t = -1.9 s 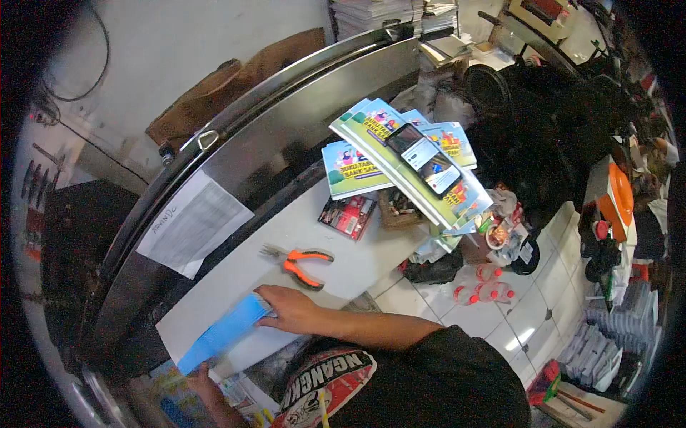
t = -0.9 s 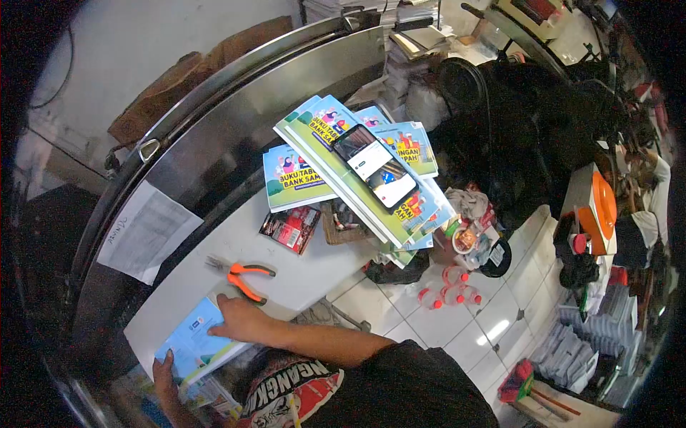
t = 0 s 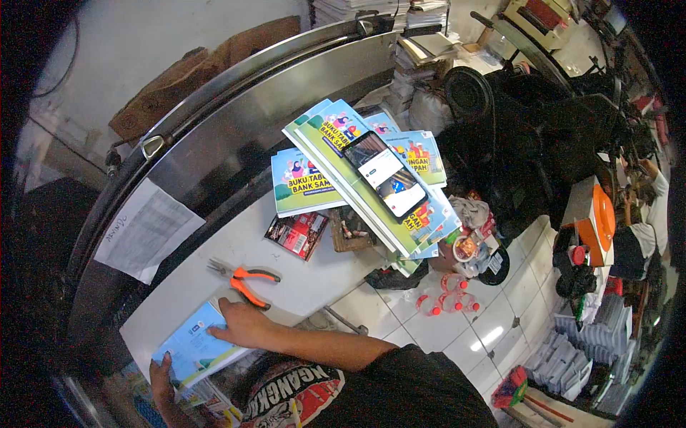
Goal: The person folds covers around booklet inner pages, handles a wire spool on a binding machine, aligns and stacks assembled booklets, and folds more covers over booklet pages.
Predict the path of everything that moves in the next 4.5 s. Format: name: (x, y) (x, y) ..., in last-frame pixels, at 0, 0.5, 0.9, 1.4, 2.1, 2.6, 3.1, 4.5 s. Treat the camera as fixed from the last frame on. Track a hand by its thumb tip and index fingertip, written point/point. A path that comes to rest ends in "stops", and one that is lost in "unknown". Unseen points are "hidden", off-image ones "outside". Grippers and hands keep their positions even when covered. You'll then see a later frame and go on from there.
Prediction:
blue-covered booklet: hidden hidden hidden hidden (213, 324) (224, 326) (203, 309) hidden
left hand: (167, 357)/(163, 350) (166, 359)/(163, 352) (166, 355)/(155, 345) (168, 356)/(157, 347) (158, 361)/(131, 356) (207, 393)/(178, 375) (213, 383)/(189, 366) (212, 381)/(191, 366)
right hand: (213, 332)/(226, 306) (213, 331)/(225, 306) (236, 346)/(229, 295) (384, 225)/(427, 175) (215, 376)/(180, 355) (161, 339)/(153, 325) (154, 311)/(153, 290) (147, 315)/(146, 298)

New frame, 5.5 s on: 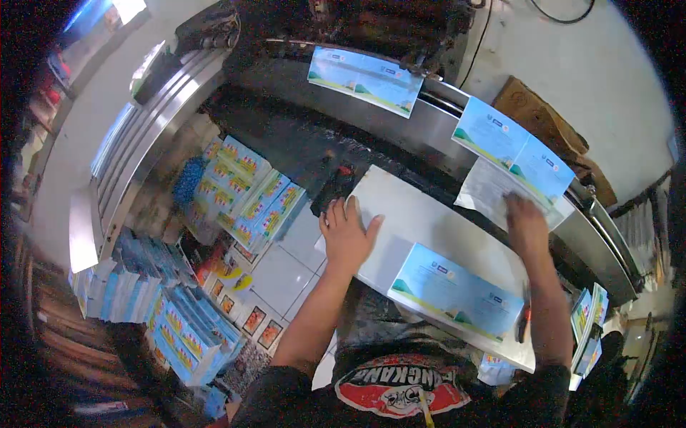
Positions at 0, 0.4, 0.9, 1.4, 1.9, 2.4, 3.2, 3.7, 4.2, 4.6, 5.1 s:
blue-covered booklet: hidden (456, 287) (547, 175) (506, 150) (506, 150) (506, 150) (362, 81) (327, 87) (277, 203) (444, 267) (480, 270)
blue-covered booklet: hidden hidden hidden hidden (461, 289) (593, 104) (519, 150) (585, 86) (515, 152) stops
left hand: (378, 221)/(351, 199) (381, 221)/(353, 199) outside (366, 204)/(342, 195) (366, 208)/(343, 199) (366, 206)/(344, 199) (330, 83)/(342, 95) (278, 121)/(289, 122) (200, 261)/(197, 254) (472, 351)/(506, 332) (493, 363)/(518, 353)
right hand: (511, 216)/(508, 199) (455, 333)/(459, 302) (594, 184)/(593, 166) (497, 228)/(496, 212) (471, 330)/(468, 306) (625, 125)/(625, 109) (534, 183)/(524, 160) (622, 106)/(623, 92) (513, 203)/(511, 185) (549, 287)/(516, 281) (563, 317)/(540, 300)

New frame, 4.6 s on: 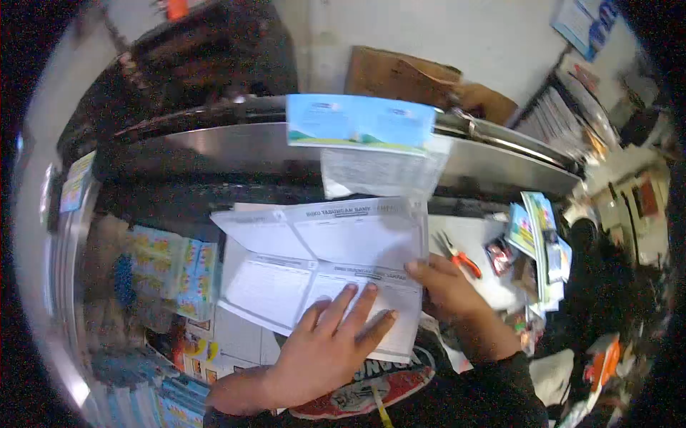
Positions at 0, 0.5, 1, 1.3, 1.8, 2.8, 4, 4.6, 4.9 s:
blue-covered booklet: (318, 273) (357, 258) (382, 228) (399, 252) (347, 280) (344, 288) (348, 283) (255, 374) (251, 401)
left hand: (360, 347)/(388, 316) (404, 344)/(430, 323) (456, 364)/(440, 280) (399, 305)/(403, 277) (410, 306)/(404, 271) (395, 302)/(382, 271) (394, 299)/(382, 269) (255, 412)/(248, 387) (251, 426)/(239, 403)
right hand: (411, 257)/(385, 259) (468, 266)/(437, 258) (434, 336)/(461, 248) (419, 323)/(450, 272) (426, 287)/(420, 270) (407, 285)/(404, 275) (412, 253)/(418, 247) (282, 386)/(260, 366) (276, 404)/(249, 390)

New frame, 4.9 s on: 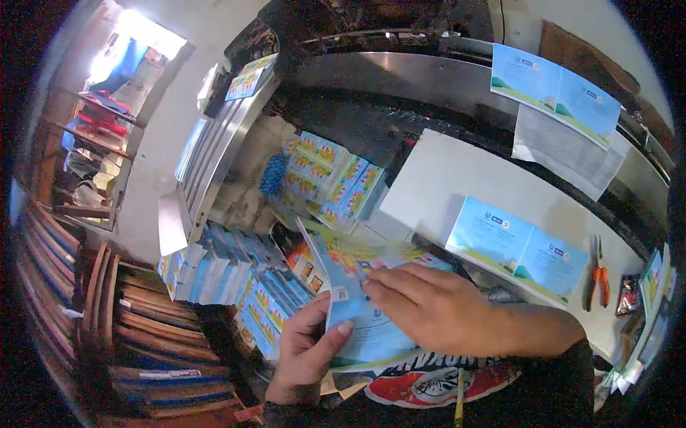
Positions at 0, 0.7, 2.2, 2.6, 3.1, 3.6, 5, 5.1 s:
blue-covered booklet: (370, 300) (367, 290) (368, 291) (366, 305) (374, 307) (368, 299) (424, 246) (445, 242)
left hand: (347, 328)/(352, 299) (337, 307)/(346, 288) (326, 303)/(335, 287) (321, 310)/(327, 292) (326, 310)/(335, 289) (326, 303)/(335, 283) (399, 178)/(399, 168) (375, 154)/(371, 151)
right hand: (393, 316)/(377, 288) (396, 275)/(393, 257) (378, 272)/(384, 261) (375, 295)/(359, 274) (376, 299)/(356, 273) (378, 304)/(356, 283) (459, 280)/(446, 263) (481, 266)/(479, 222)

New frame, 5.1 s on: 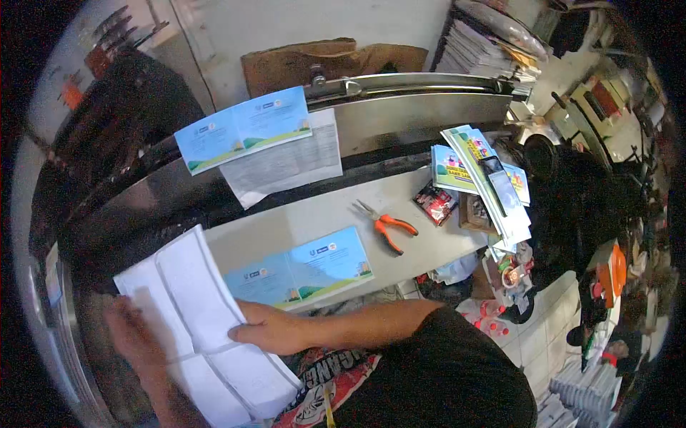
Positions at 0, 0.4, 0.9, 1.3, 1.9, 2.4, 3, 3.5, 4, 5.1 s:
blue-covered booklet: (204, 337) (196, 258) (193, 247) (183, 275) (245, 207) (317, 156) (210, 141) stops
blue-covered booklet: hidden hidden hidden hidden hidden hidden hidden (215, 294) (112, 130) (102, 216)
left hand: (129, 308)/(130, 306) (163, 296)/(162, 282) (167, 286)/(170, 274) (174, 271)/(174, 259) (179, 276)/(160, 282) (183, 280)/(169, 286) stops
right hand: (231, 336)/(209, 306) (239, 267)/(228, 246) (244, 235)/(247, 228) (233, 305)/(193, 295) (302, 179)/(307, 161) (380, 109)/(380, 90) (258, 186)/(247, 178) (312, 309)/(286, 286) (240, 53)/(223, 38) (291, 245)/(288, 238)

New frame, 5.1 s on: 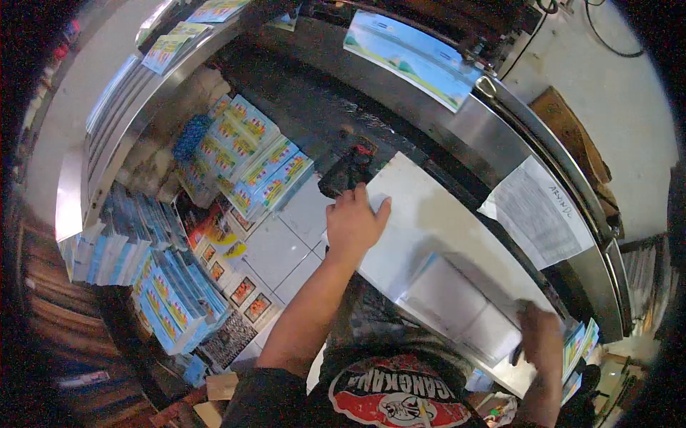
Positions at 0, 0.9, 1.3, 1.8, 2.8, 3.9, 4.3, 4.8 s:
blue-covered booklet: (466, 308) (542, 161) (542, 161) (542, 161) (542, 161) hidden hidden hidden
blue-covered booklet: hidden (464, 303) (459, 321) (552, 107) (431, 69) (431, 69) (431, 69) hidden
blue-covered booklet: hidden hidden hidden hidden (480, 305) (400, 56) stops
blue-covered booklet: hidden hidden hidden hidden hidden (462, 302) (519, 253) (538, 154)
right hand: (524, 320)/(522, 308) (463, 346)/(478, 323) (510, 338)/(512, 326) (590, 174)/(586, 144) (545, 305)/(547, 294) (465, 353)/(477, 330) (572, 274)/(574, 259) (551, 204)/(544, 180)

